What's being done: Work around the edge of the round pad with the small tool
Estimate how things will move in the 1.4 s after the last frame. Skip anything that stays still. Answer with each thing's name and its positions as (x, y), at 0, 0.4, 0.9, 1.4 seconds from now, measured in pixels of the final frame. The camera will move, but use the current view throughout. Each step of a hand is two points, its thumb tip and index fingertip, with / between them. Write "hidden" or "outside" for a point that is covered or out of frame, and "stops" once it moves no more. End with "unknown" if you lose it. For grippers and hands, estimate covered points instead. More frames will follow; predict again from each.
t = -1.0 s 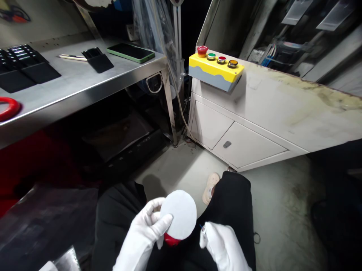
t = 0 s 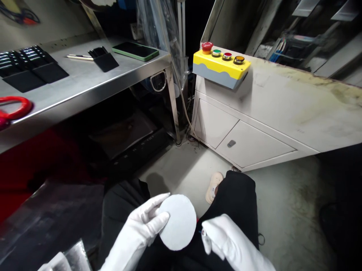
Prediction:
round white and dark gray pad: (178, 222) (177, 233) (175, 240) (177, 249)
left hand: (172, 208)/(171, 191) (169, 216)/(170, 199) (172, 217)/(177, 203) (174, 225)/(181, 214)

